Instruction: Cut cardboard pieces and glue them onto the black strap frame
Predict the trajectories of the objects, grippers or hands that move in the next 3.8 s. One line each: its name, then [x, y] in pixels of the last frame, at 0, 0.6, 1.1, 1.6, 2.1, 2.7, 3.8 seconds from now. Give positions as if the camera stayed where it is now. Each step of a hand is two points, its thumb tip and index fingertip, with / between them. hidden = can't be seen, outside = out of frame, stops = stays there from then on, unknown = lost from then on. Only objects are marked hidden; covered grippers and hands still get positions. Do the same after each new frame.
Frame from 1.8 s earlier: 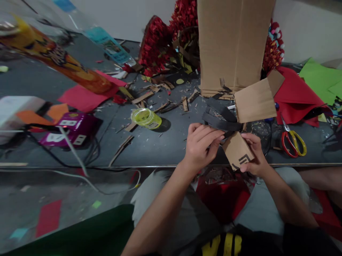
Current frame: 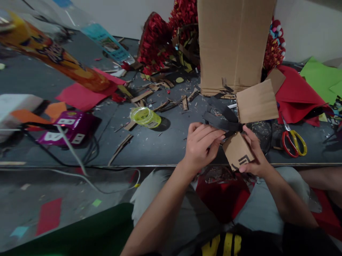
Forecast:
black strap frame with cardboard pieces: [237, 128] [237, 124] [240, 126] [238, 123] [213, 110] [228, 97] [204, 104]
left hand: [222, 135]/[225, 137] [224, 132]/[227, 133] [226, 134]/[229, 135] [218, 130]/[222, 131] [206, 115]/[203, 108] [217, 121]/[225, 102] [196, 103]/[197, 102]
right hand: [240, 173]/[241, 128] [247, 161]/[246, 121] [261, 151]/[249, 122] [266, 137]/[259, 126] [257, 133]/[251, 126] [258, 129]/[254, 127] [286, 124]/[290, 127]

